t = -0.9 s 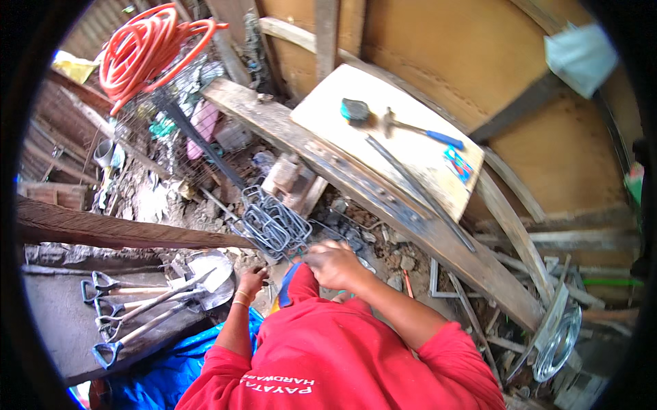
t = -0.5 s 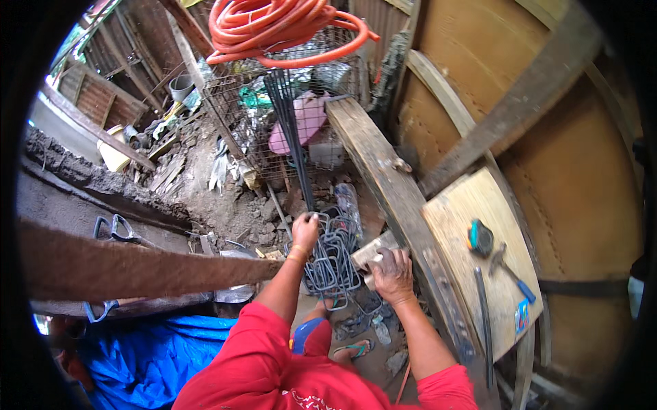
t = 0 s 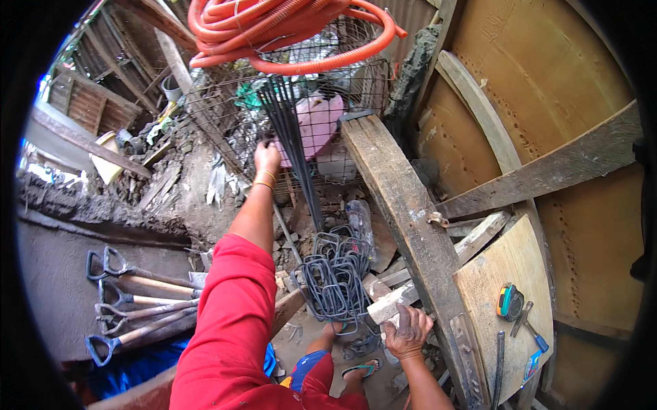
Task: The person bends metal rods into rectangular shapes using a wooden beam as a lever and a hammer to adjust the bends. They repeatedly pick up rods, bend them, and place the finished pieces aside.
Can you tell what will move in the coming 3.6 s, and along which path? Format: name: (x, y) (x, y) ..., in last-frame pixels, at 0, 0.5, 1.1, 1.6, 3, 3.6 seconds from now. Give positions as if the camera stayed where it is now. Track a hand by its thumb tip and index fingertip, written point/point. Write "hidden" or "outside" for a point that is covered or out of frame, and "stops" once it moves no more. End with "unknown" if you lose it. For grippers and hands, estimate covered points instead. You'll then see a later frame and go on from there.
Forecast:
straight dark metal rod: hidden (284, 160) (365, 386) (465, 403) (464, 330) (464, 330)
left hand: (271, 141)/(268, 139) (263, 119)/(257, 119) unknown
right hand: (385, 321)/(401, 306) (387, 321)/(400, 307) (370, 367)/(389, 349) outside/(465, 409) outside outside

